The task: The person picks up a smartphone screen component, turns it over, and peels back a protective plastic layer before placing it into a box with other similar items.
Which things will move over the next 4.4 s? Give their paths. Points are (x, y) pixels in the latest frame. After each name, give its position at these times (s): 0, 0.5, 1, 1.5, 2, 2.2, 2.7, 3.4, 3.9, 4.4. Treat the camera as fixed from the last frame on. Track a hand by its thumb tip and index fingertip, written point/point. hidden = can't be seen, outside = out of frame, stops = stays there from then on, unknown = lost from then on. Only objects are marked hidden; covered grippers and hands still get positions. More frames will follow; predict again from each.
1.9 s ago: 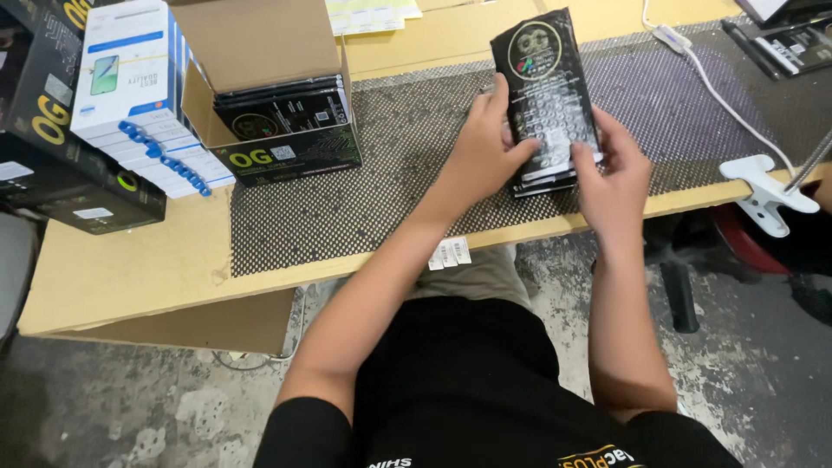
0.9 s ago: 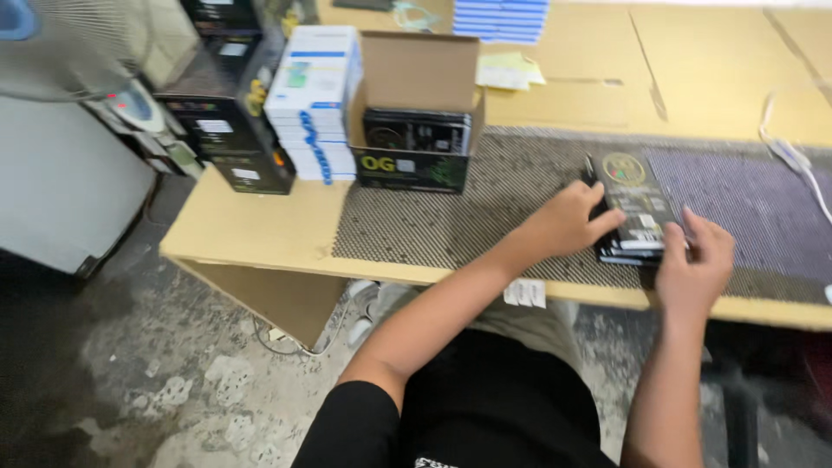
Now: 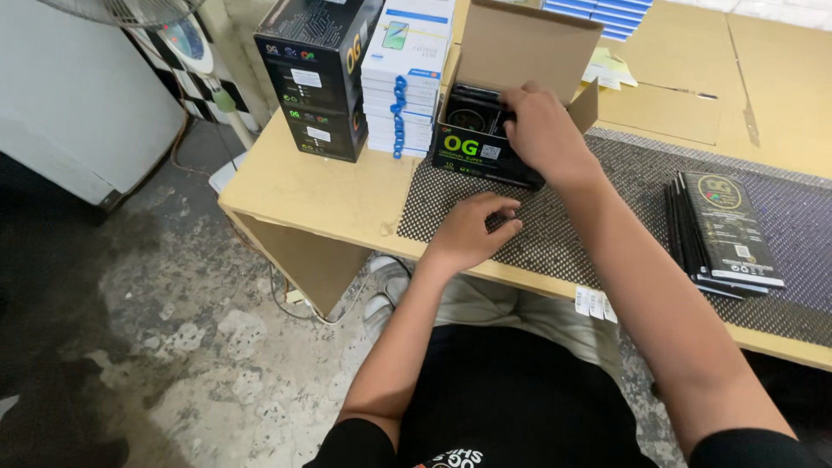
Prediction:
black OG screen packet: (478, 117) (481, 117) (573, 73) (647, 225) (639, 216) (634, 214) (594, 237) (622, 262) (604, 248) (576, 215)
smartphone screen with protective film: hidden hidden hidden hidden hidden hidden hidden (711, 283) (690, 279) (794, 284)
left hand: (519, 222)/(520, 209) (519, 223)/(512, 187) (524, 232)/(517, 188) (523, 240)/(514, 194) (593, 288)/(580, 190) (574, 269)/(571, 178) (534, 248)/(564, 196) (555, 280)/(568, 204) (532, 257)/(552, 196) (529, 243)/(517, 178)
right hand: (512, 120)/(501, 98) (505, 133)/(495, 121) (601, 76)/(600, 63) (656, 239)/(666, 226) (616, 238)/(660, 226) (603, 237)/(656, 233) (666, 246)/(665, 240) (656, 271)/(654, 279) (683, 275)/(671, 275) outside

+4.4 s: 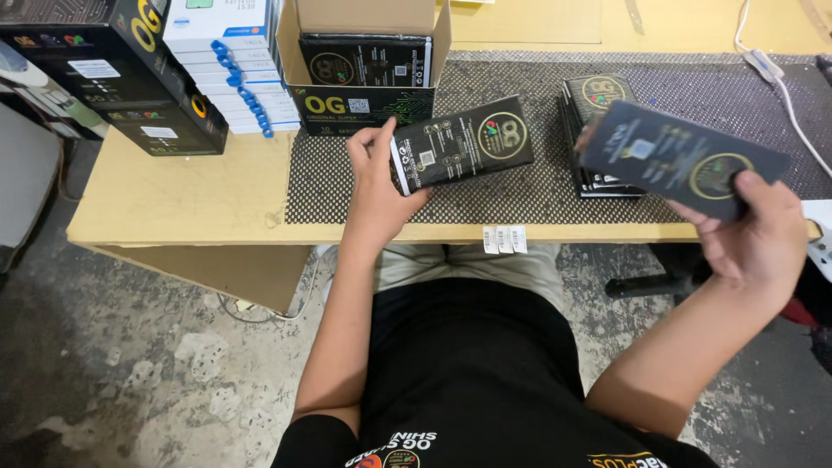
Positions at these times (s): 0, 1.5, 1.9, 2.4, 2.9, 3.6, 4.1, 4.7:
black OG screen packet: (463, 146) (445, 164) stops
smartphone screen with protective film: (682, 161) (582, 174) (576, 174) (585, 168) (568, 171) stops
left hand: (425, 188)/(392, 122) (484, 207)/(490, 189) (485, 198)/(488, 187) (496, 218)/(502, 184) (486, 200)/(485, 186) (482, 204)/(486, 184) (496, 218)/(496, 182) (496, 210)/(491, 183)
right hand: (743, 175)/(722, 185) (638, 166)/(629, 156) (632, 164)/(626, 156) (640, 158)/(635, 146) (623, 162)/(617, 148) stops

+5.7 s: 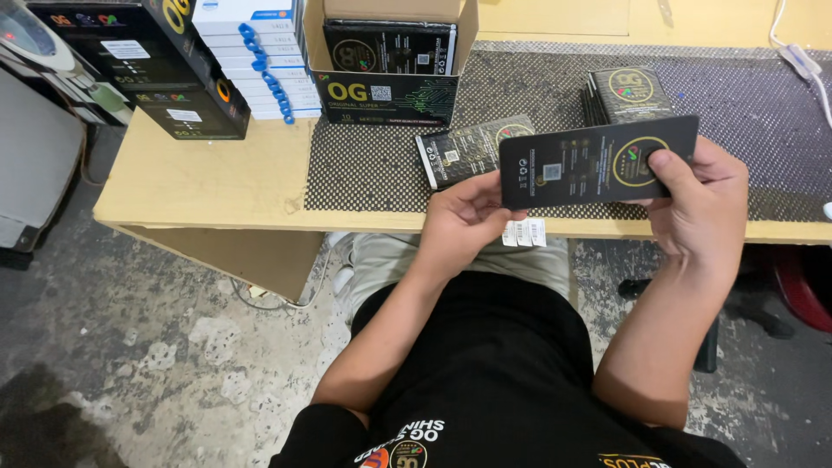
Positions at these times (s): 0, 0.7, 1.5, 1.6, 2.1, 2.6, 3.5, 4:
smartphone screen with protective film: (597, 164) (595, 166) (583, 139) (581, 149) (530, 136) (524, 136) (545, 131) (549, 129)
left hand: (513, 213)/(517, 172) (524, 218)/(519, 176) (498, 202)/(511, 181) (503, 206)/(520, 191) (494, 187)/(539, 192) (471, 203)/(467, 142) (498, 187)/(499, 175) (490, 193)/(501, 196)
right hand: (654, 152)/(652, 138) (652, 153)/(649, 142) (618, 150)/(613, 110) (570, 187)/(570, 105) (551, 174)/(552, 156) (539, 173)/(541, 158) (544, 163)/(574, 119) (539, 178)/(584, 125)

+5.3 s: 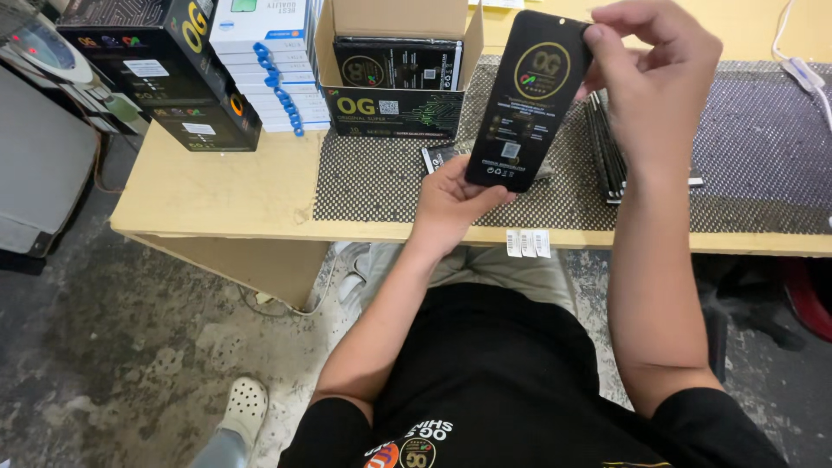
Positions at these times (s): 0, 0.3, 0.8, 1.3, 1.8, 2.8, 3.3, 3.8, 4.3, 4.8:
smartphone screen with protective film: (529, 103) (518, 107) (511, 105) (502, 104) (503, 102) (545, 196) (534, 192) (541, 190) (543, 191) (548, 203)
left hand: (506, 192)/(501, 160) (503, 194)/(495, 165) (499, 193)/(491, 167) (497, 189)/(479, 161) (495, 190)/(477, 160) (476, 230)/(486, 199) (475, 226)/(474, 169) (471, 224)/(457, 174) (471, 224)/(456, 180) (471, 235)/(458, 185)
right hand: (592, 25)/(596, 22) (561, 48)/(555, 46) (519, 123)/(515, 125) (497, 202)/(498, 199) (519, 286)/(522, 278) (649, 257)/(649, 247) (642, 240)/(644, 236) (644, 245)/(645, 239) (649, 252)/(649, 242) (652, 264)/(647, 256)

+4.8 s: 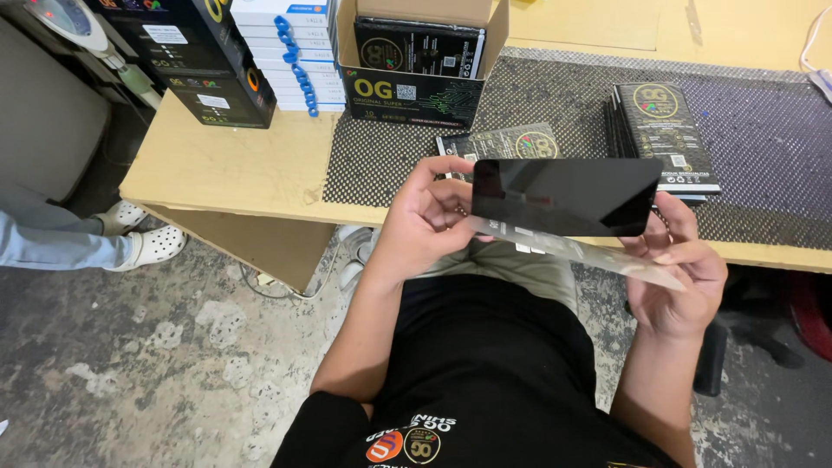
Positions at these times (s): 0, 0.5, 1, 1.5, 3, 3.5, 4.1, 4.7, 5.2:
smartphone screen with protective film: (564, 198) (573, 216) (572, 219) (581, 230) (550, 213) (546, 229) (541, 236) (556, 238) (557, 236)
left hand: (484, 225)/(474, 173) (476, 240)/(467, 184) (473, 247)/(463, 186) (467, 242)/(460, 185) (468, 219)/(474, 172) (467, 211)/(479, 182) (470, 209)/(478, 193) (480, 215)/(495, 198) (486, 209)/(491, 208)
right hand: (665, 266)/(660, 258) (671, 291)/(665, 285) (671, 295)/(661, 290) (674, 326)/(668, 318) (654, 250)/(663, 234) (635, 261)/(637, 260) (624, 271)/(626, 268) (647, 237)/(652, 241) (657, 214)/(659, 214)

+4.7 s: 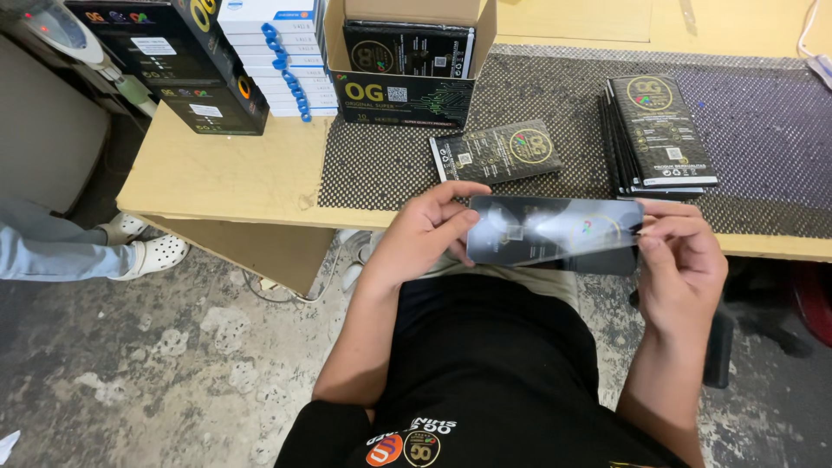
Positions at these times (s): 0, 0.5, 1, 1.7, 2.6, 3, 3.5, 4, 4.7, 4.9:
smartphone screen with protective film: (554, 234) (555, 232) (585, 200) (589, 184) (564, 218) (567, 240) (570, 246) (553, 230) (553, 220) (556, 222)
left hand: (476, 214)/(491, 196) (482, 208)/(488, 206) (496, 169)/(500, 172) (484, 140)/(494, 140) (468, 195)/(474, 186) (479, 221)/(484, 215) (478, 219)/(482, 214) (465, 210)/(472, 204) (479, 211)/(488, 195) (480, 212)/(489, 197)
right hand: (646, 230)/(651, 234) (656, 206)/(658, 207) (721, 161)/(727, 168) (747, 141)/(751, 149) (708, 159)/(712, 168) (720, 174)/(725, 184) (716, 284)/(709, 281) (728, 283)/(726, 287) (504, 323)/(499, 232) (495, 315)/(491, 224)

